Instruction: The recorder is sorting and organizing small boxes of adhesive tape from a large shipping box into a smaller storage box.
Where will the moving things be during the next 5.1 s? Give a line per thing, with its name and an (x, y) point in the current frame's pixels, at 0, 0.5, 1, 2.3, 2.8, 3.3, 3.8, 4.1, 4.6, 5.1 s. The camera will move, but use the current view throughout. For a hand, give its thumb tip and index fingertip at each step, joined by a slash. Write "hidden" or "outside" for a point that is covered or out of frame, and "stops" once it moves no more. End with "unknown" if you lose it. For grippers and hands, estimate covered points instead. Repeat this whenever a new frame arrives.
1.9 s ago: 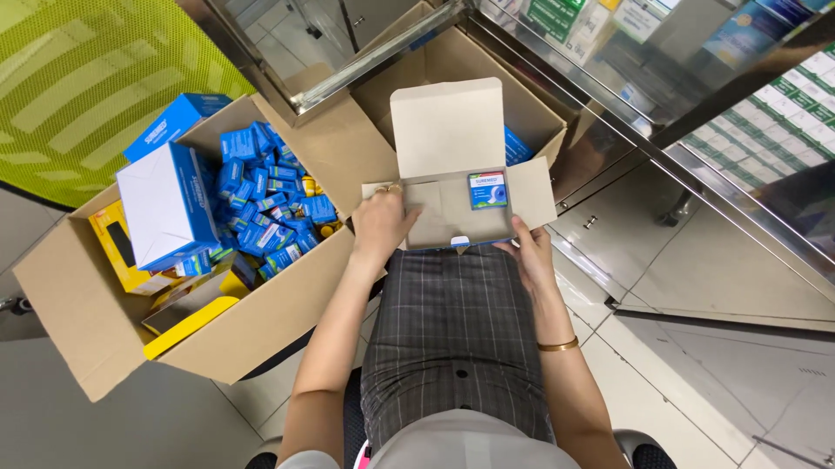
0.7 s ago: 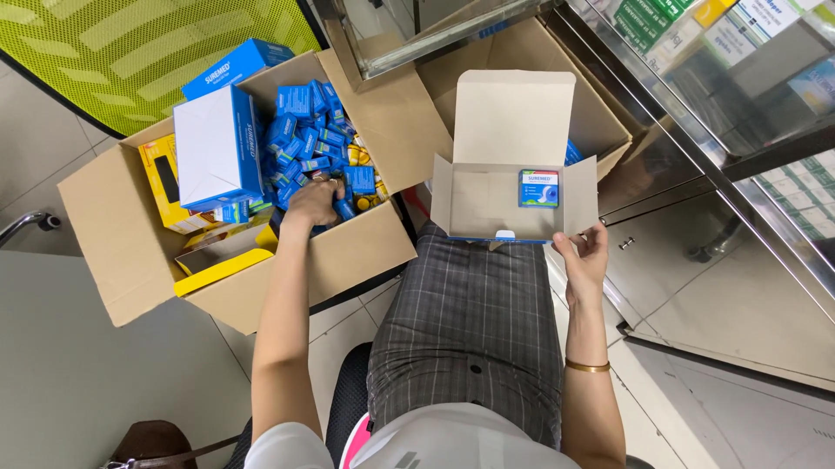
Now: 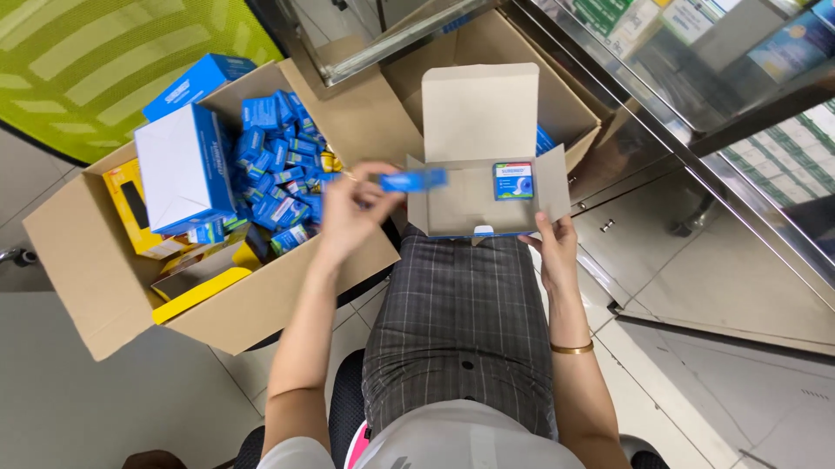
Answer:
small blue tape box: (412, 180) (496, 206) (505, 218) (501, 220) (516, 219) stops
small blue tape box: hidden hidden hidden hidden hidden hidden (298, 192) (463, 205) (479, 189) (483, 184)
left hand: (399, 196)/(394, 173) (493, 202)/(491, 185) (517, 200)/(523, 185) (493, 208)/(485, 194) (490, 206)/(492, 191) (292, 220)/(280, 207) (298, 203)/(279, 186) (448, 202)/(437, 175) (477, 190)/(458, 167) (472, 200)/(467, 176)
right hand: (540, 214)/(541, 202) (541, 214)/(541, 202) (541, 212)/(534, 206) (546, 210)/(536, 206) (544, 211)/(535, 210) (540, 220)/(553, 205) (546, 218)/(558, 205) (542, 218)/(549, 205) (541, 217)/(539, 212) (543, 216)/(540, 213)

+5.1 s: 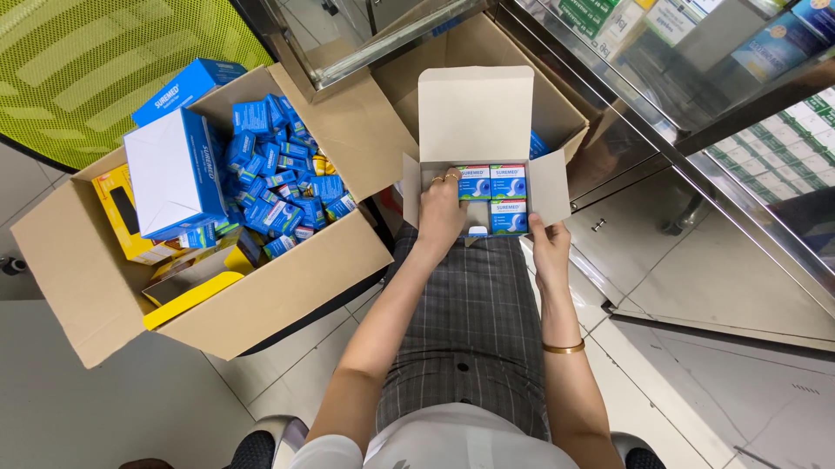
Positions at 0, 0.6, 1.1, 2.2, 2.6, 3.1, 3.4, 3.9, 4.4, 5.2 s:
small blue tape box: hidden hidden hidden (451, 215) (450, 215) (457, 217) (460, 217) (475, 218) stops
left hand: (463, 198)/(458, 175) (295, 180)/(295, 164) (304, 225)/(267, 199) (436, 237)/(448, 213) (440, 226)/(442, 213) (447, 230)/(442, 224) (442, 237)/(447, 212) (417, 209)/(416, 194) (299, 217)/(309, 193) (374, 209)/(373, 183)

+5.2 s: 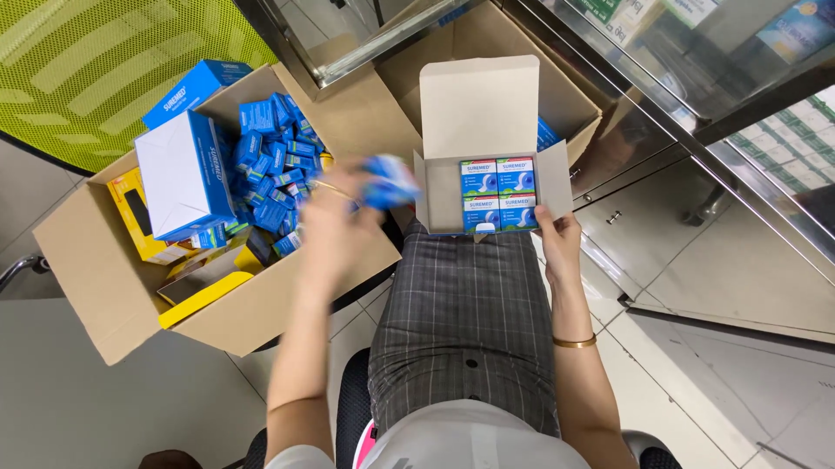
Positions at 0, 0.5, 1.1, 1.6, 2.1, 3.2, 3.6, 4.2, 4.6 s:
small blue tape box: (389, 182) (492, 198) (479, 187) (452, 182) (452, 180) (450, 178) (446, 178) (440, 183) (440, 183)
left hand: (377, 208)/(375, 181) (469, 217)/(486, 187) (455, 196)/(482, 162) (435, 180)/(442, 162) (438, 175)/(454, 158) (433, 190)/(440, 188) (428, 201)/(430, 199) (312, 173)/(313, 159) (329, 194)/(334, 180)

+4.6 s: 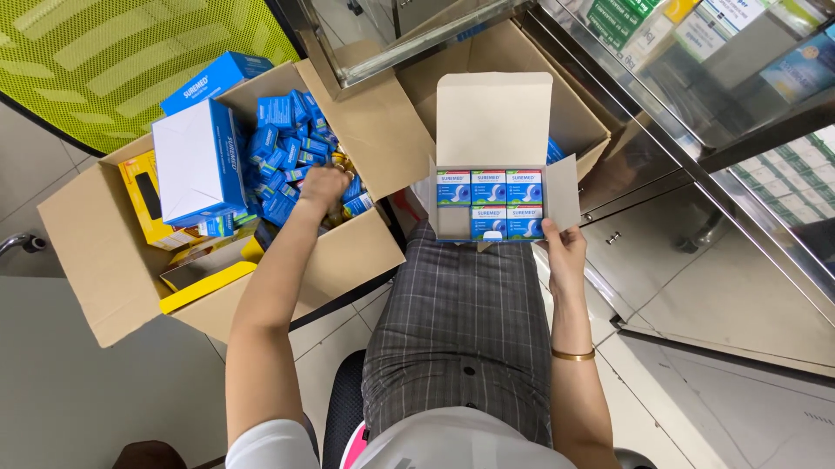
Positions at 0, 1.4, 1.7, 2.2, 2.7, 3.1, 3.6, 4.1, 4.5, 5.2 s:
small blue tape box: hidden (477, 212) (459, 224) stops
small blue tape box: hidden hidden hidden hidden hidden hidden hidden (256, 147) (250, 147) (343, 132)
left hand: (338, 193)/(344, 179) (451, 215)/(416, 189) (434, 208)/(433, 204) (436, 209)/(436, 208) (444, 225)/(435, 207) (453, 219)/(432, 197) (449, 220)/(431, 204) (331, 180)/(317, 172) (273, 157)/(260, 138) (318, 132)/(312, 119)
right hand: (547, 219)/(544, 215) (478, 237)/(482, 189) (468, 247)/(463, 206) (458, 255)/(458, 209) (465, 253)/(460, 232) (489, 248)/(492, 234) (491, 250)/(498, 242) (488, 250)/(495, 245) (484, 255)/(493, 237) (551, 234)/(568, 217)

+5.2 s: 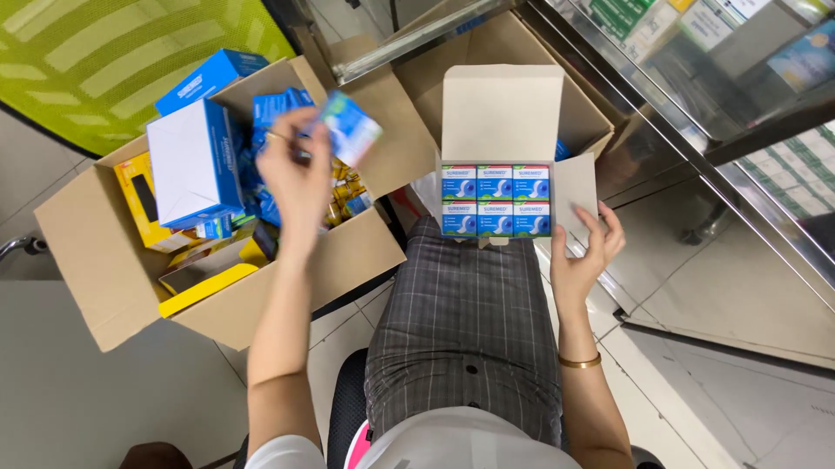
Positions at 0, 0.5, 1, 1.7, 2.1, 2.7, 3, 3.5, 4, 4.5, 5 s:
small blue tape box: (346, 128) (523, 195) (521, 197) (537, 180) stops
small blue tape box: hidden hidden hidden hidden hidden (281, 139) (410, 194) (492, 226) (516, 215) (516, 216) (533, 212)
small blue tape box: hidden hidden hidden hidden hidden (288, 136) (434, 188) (553, 246) (585, 245) stops
left hand: (320, 127)/(313, 115) (515, 198)/(502, 173) (511, 221)/(518, 177) (539, 201)/(525, 170) (398, 130)/(381, 127) (288, 152)/(260, 131) (425, 216)/(395, 164) (492, 215)/(484, 203) (497, 225)/(524, 218) (498, 218)/(513, 200) (516, 217)/(520, 193)
right hand: (557, 228)/(575, 210) (566, 226)/(587, 202) (561, 226)/(583, 201) (560, 227)/(580, 201) (557, 225)/(595, 195) (590, 233)/(649, 225) (507, 244)/(536, 208) (574, 238)/(556, 220) (611, 244)/(597, 226) (612, 247)/(597, 221) (606, 243)/(592, 217)

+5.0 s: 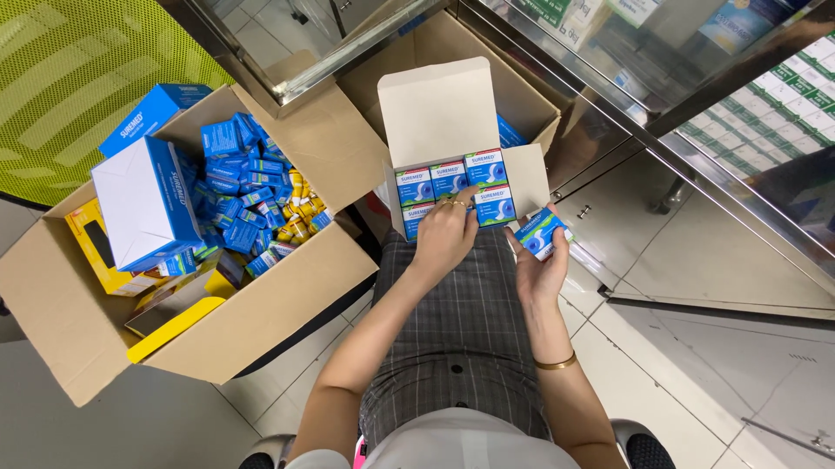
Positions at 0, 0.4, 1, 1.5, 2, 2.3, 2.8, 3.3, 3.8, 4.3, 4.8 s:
small blue tape box: (541, 233) (542, 235) (458, 211) (446, 192) (450, 173) stops
small blue tape box: (219, 138) (219, 138) (219, 138) (219, 138) (219, 138) (219, 138) (217, 134) (229, 135) (414, 187) (450, 196) (443, 209)
left hand: (473, 213)/(473, 189) (468, 203)/(463, 189) (465, 217)/(468, 194) (449, 207)/(430, 182) (449, 200)/(441, 182) (410, 180)/(394, 168) (245, 162)/(210, 138) (228, 140)/(221, 147) (400, 195)/(393, 175) (453, 212)/(465, 193) (425, 230)/(440, 185)
right hand: (562, 228)/(548, 203) (554, 241)/(563, 223) (502, 225)/(524, 200) (517, 216)/(545, 192) (517, 200)/(508, 194) (528, 199)/(519, 196) (528, 203)/(522, 189) (523, 207)/(521, 195) (514, 204)/(514, 195) stops

